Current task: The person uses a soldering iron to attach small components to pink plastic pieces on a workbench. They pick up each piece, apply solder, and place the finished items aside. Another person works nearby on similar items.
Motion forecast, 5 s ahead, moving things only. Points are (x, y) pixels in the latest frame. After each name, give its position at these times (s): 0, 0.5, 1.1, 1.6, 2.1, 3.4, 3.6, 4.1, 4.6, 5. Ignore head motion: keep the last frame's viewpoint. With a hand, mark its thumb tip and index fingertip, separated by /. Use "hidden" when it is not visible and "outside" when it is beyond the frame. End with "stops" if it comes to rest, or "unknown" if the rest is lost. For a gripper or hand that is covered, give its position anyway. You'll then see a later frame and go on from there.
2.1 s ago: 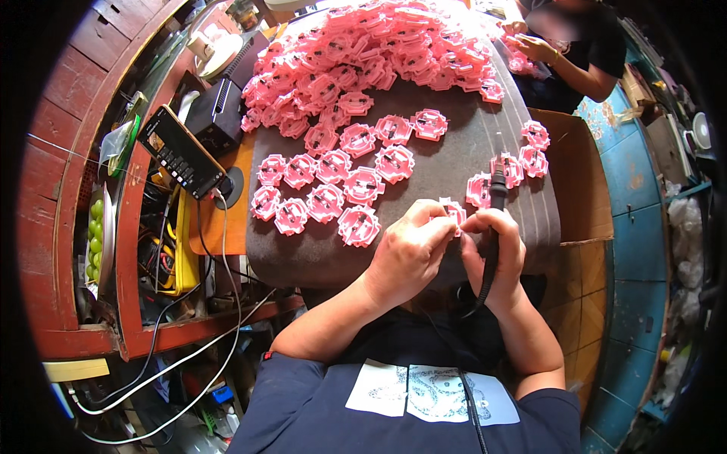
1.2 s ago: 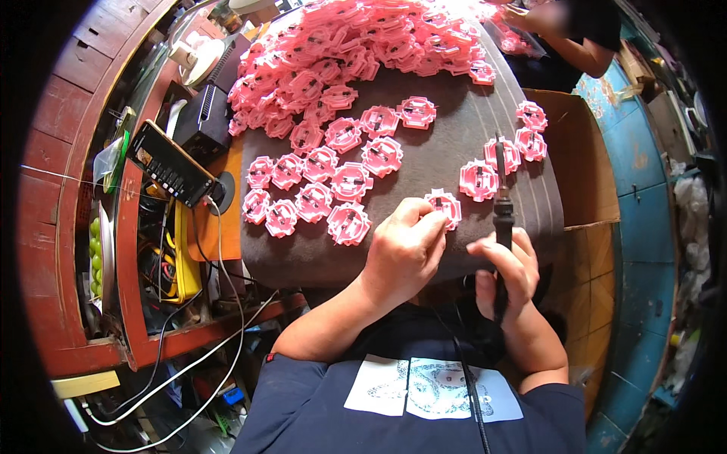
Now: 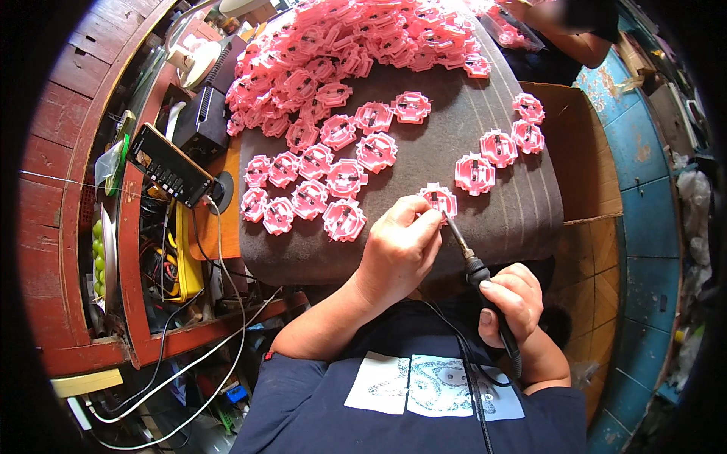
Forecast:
black soldering iron: (478, 274) (489, 267) (518, 166) (433, 65) (451, 54) (542, 93) (570, 154) (517, 159) (496, 171) (504, 172)
pink plastic piece: (438, 202) (438, 203) (438, 203) (440, 203) (441, 203) (444, 185) (454, 155) (485, 132) stops
pink plastic piece: (475, 174) (475, 174) (475, 174) (475, 174) (475, 174) (475, 174) (486, 149) (520, 132) stops
pink plastic piece: (499, 149) (499, 149) (499, 149) hidden hidden hidden (509, 135) hidden hidden hidden
pink plastic piece: (527, 137) (527, 137) (527, 137) (527, 137) (527, 137) (540, 136) (542, 135) hidden hidden hidden
pink plastic piece: (376, 151) (376, 151) (376, 151) (376, 151) (376, 151) (475, 135) (498, 184) (463, 187) (446, 197) (445, 200)
left hand: (435, 226)/(441, 214) (434, 227)/(441, 213) (435, 228)/(442, 213) (440, 229)/(444, 214) (441, 229)/(445, 214) (450, 205)/(449, 195) (460, 169)/(460, 160) (460, 225)/(467, 200) (449, 225)/(456, 206) (447, 220)/(452, 209)
right hand: (475, 307)/(483, 285) (485, 303)/(495, 279) (494, 212)/(493, 193) (438, 102)/(420, 84) (458, 93)/(436, 71) (503, 144)/(514, 127) (521, 193)/(539, 183) (477, 205)/(486, 196) (462, 220)/(472, 205) (466, 218)/(474, 204)

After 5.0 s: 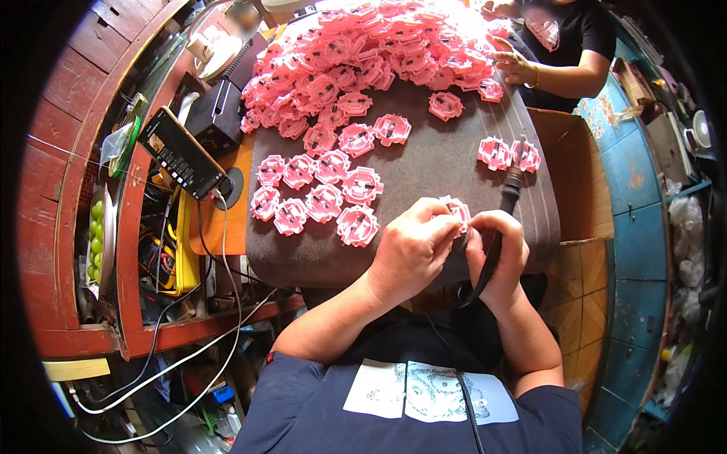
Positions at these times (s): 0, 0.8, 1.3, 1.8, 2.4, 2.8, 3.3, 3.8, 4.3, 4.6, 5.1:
black soldering iron: (510, 192) (514, 230) (494, 277) (486, 277) (488, 278) (486, 278) (511, 262) (511, 208) (492, 189) stops
right hand: (471, 232)/(482, 219) (478, 281)/(492, 252) (491, 312)/(491, 289) (487, 311)/(485, 290) (487, 313)/(486, 290) (486, 312)/(486, 291) (496, 291)/(505, 273) (468, 248)/(488, 227) (449, 241)/(472, 204) stops

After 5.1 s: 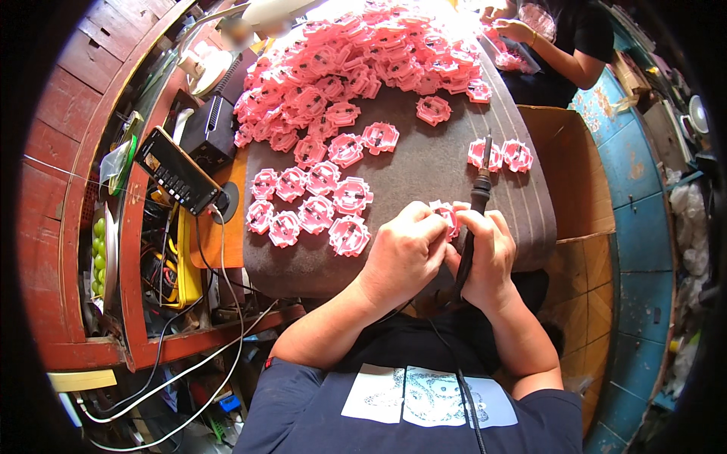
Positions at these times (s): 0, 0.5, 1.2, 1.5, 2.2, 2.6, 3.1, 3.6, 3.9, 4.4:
black soldering iron: (480, 194) (485, 194) (495, 225) (476, 213) (478, 213) (482, 203) (492, 225) (476, 219) (498, 234) (483, 286)
pink plastic piece: (444, 219) (442, 219) (497, 194) stops
pink plastic piece: (349, 235) (349, 235) (431, 224) (428, 219) (435, 224) stops
left hand: (443, 235)/(447, 228) (425, 253)/(428, 235) (429, 276)/(428, 221) (415, 256)/(424, 216) (436, 255)/(450, 231) (437, 244)/(447, 232) (439, 244)/(443, 232) (435, 242)/(442, 231) (430, 242)/(435, 233) (427, 241)/(432, 233)
right hand: (446, 243)/(459, 212) (444, 236)/(464, 205) (445, 266)/(470, 248) (429, 256)/(445, 239) (446, 251)/(453, 238) (450, 243)/(458, 227) (445, 259)/(456, 253) (439, 253)/(448, 242) (458, 278)/(474, 261) (474, 323)/(484, 298)

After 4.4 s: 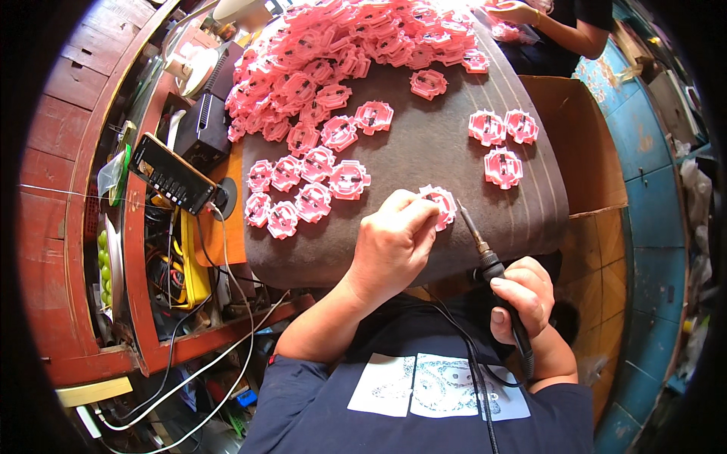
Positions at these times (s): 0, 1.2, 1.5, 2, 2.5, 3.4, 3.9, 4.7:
black soldering iron: (492, 268) (484, 269) (480, 269) (479, 271) (503, 245) (481, 181) (474, 174) (527, 151)
pink plastic piece: (437, 207) (438, 206) (438, 205) (439, 205) (438, 206) (437, 205) (439, 205) (479, 169)
pink plastic piece: (349, 179) (349, 179) (349, 179) (349, 179) (349, 179) (349, 179) (349, 179) (380, 187)
left hand: (431, 222)/(436, 213) (432, 224)/(438, 214) (431, 224)/(439, 215) (431, 224)/(439, 214) (432, 224)/(439, 212) (439, 223)/(444, 210) (438, 224)/(442, 211) (384, 213)/(383, 190)
right hand: (484, 308)/(493, 282) (480, 305)/(486, 284) (478, 305)/(482, 284) (480, 302)/(480, 284) (487, 280)/(496, 264) (445, 237)/(456, 200) (442, 231)/(451, 194) (493, 196)/(502, 161)

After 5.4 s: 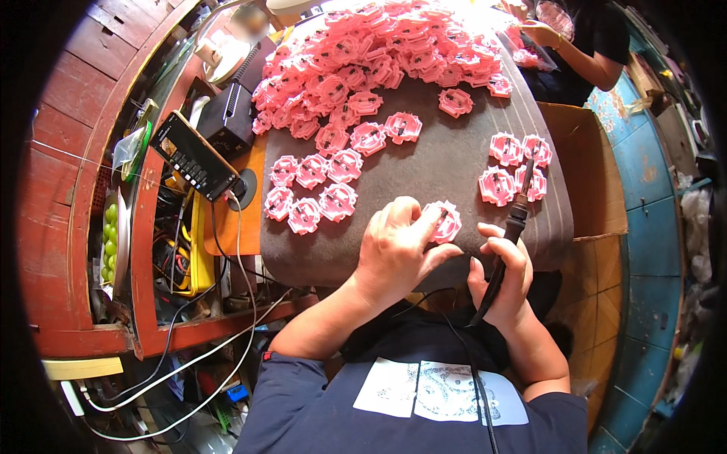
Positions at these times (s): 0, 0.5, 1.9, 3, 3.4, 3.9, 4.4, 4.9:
black soldering iron: (516, 221) (512, 226) (501, 229) (500, 276) (491, 283) (490, 282) (496, 280) (511, 251)
left hand: (451, 253)/(439, 206) (435, 257)/(454, 232) (453, 242)/(457, 227) (449, 242)/(451, 231) stops
right hand: (473, 263)/(491, 242) (458, 263)/(480, 243) (456, 260)/(468, 248) (497, 316)/(503, 287) (493, 313)/(493, 294) (494, 311)/(493, 294) (499, 310)/(499, 292) (497, 292)/(507, 272)

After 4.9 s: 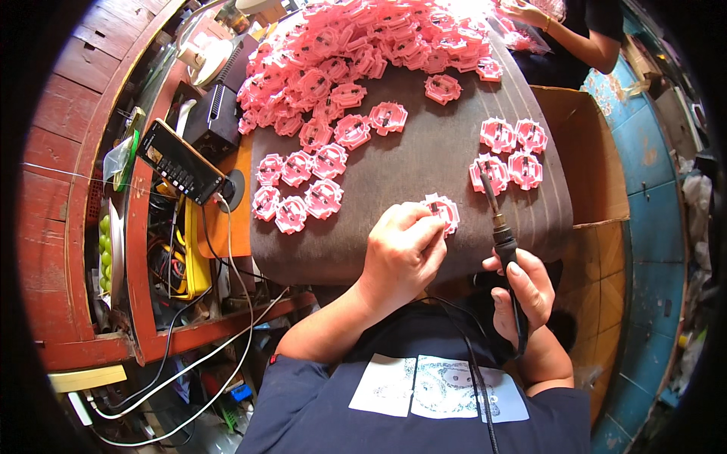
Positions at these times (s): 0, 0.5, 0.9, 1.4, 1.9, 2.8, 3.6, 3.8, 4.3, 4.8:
black soldering iron: (504, 243) (490, 195) (482, 183) (480, 184) (480, 180) (501, 186) (478, 194) (477, 186) (491, 199) (471, 196)
pink plastic piece: (440, 213) (440, 213) (441, 212) (440, 213) (441, 215) (482, 170) stops
pink plastic piece: (387, 118) (387, 118) (387, 118) (387, 118) (387, 118) (429, 213) (439, 209) (438, 206) stops
left hand: (439, 233)/(441, 224) (441, 234)/(444, 221) (442, 235)/(445, 220) (442, 234)/(444, 220) (433, 227)/(434, 212) (431, 235)/(425, 222) (421, 237)/(433, 214) (435, 236)/(446, 218) (436, 227)/(441, 216) (436, 227)/(442, 215)
right hand: (491, 286)/(500, 265) (454, 246)/(469, 217) (441, 241)/(461, 206) (440, 241)/(460, 207) (440, 238)/(460, 205) (463, 235)/(480, 211) (453, 234)/(456, 219) (452, 233)/(456, 214) (448, 241)/(458, 227) (443, 245)/(450, 225)

